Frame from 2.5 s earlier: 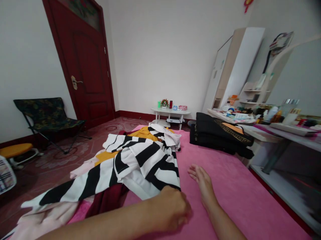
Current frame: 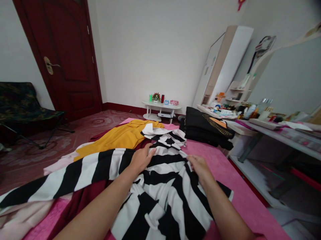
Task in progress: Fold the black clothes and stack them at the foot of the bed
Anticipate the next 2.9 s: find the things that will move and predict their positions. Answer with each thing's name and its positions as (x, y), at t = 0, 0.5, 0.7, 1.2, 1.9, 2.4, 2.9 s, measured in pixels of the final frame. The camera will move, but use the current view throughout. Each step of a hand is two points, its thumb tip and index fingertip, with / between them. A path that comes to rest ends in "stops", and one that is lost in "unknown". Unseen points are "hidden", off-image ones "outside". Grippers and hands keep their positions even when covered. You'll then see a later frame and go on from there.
black and white striped sweater: (166, 180) (177, 171) (170, 165) (166, 170) (161, 167) (168, 166) (168, 166)
left hand: (155, 149)/(153, 146) (144, 136)/(140, 139) (127, 128)/(123, 131) (139, 137)/(140, 134) (153, 161)/(147, 166) (151, 202)/(159, 177) (149, 186)/(155, 185)
right hand: (188, 157)/(189, 160) (260, 155)/(268, 165) (243, 155)/(246, 160) (218, 150)/(223, 147) (195, 157)/(194, 157) (198, 172)/(192, 160) (209, 171)/(208, 167)

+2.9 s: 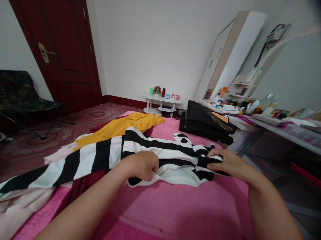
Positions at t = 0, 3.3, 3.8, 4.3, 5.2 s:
black and white striped sweater: (168, 159) (174, 196) (175, 191) (176, 187) (172, 168)
left hand: (149, 177)/(154, 176) (99, 233)/(112, 236) unknown

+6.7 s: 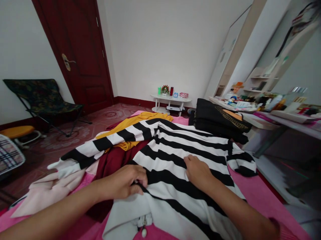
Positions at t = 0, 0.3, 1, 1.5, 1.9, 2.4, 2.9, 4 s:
black and white striped sweater: (176, 170) (172, 169) (178, 171) (176, 173) (176, 172) (175, 170) (186, 167) (193, 162)
left hand: (146, 193)/(146, 191) (127, 150)/(131, 143) (159, 103)/(157, 99) (148, 149)/(149, 144) (134, 170)/(134, 167) (135, 168)/(131, 168) (155, 157)/(149, 155) (178, 156)/(179, 150)
right hand: (190, 166)/(185, 163) (177, 165)/(174, 163) (178, 166)/(174, 163) (174, 166)/(171, 159) (185, 158)/(179, 153) (186, 146)/(190, 138) (201, 103)/(201, 100) (184, 131)/(183, 125)

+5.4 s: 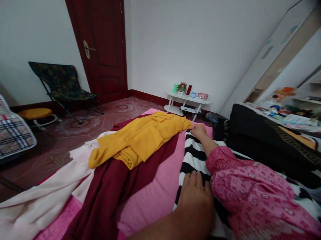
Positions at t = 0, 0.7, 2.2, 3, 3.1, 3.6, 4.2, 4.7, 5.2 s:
black and white striped sweater: (198, 167) (220, 202) outside outside outside outside (245, 232) hidden hidden
left hand: (213, 199)/(208, 182) (211, 195)/(200, 172) outside/(172, 234) outside outside outside (217, 192)/(213, 170) unknown
right hand: (192, 130)/(191, 127) (191, 147)/(191, 138) outside outside/(180, 205) (187, 210)/(186, 191) unknown

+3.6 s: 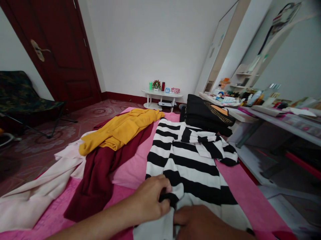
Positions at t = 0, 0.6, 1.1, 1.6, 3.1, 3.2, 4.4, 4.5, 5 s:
black and white striped sweater: (187, 170) (184, 160) hidden hidden (185, 167) (185, 167) (180, 163) stops
left hand: (165, 202)/(169, 197) (174, 149)/(173, 138) unknown

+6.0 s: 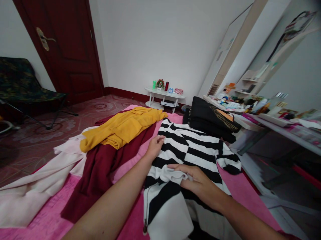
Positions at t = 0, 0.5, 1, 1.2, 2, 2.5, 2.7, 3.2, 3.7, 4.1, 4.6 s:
black and white striped sweater: (185, 167) (184, 172) (185, 170) (184, 167) (175, 154) (177, 159) (183, 161) (188, 169) (190, 170) (189, 174) (186, 177)
left hand: (164, 140)/(166, 137) (165, 140)/(166, 137) (166, 144)/(168, 139) (164, 146)/(169, 142) (166, 151)/(172, 146) (165, 146)/(168, 142) (164, 146)/(168, 143) (164, 146)/(168, 144) (165, 146)/(169, 144) (179, 155)/(184, 156) (177, 153)/(179, 141)
right hand: (176, 180)/(166, 172) (184, 166)/(182, 176) (177, 148)/(175, 149) (172, 144)/(172, 136) (171, 122)/(173, 121) (165, 127)/(166, 124) (166, 135)/(166, 129) (243, 163)/(240, 157) (260, 150)/(256, 149) (206, 154)/(200, 153) (232, 218)/(228, 204)

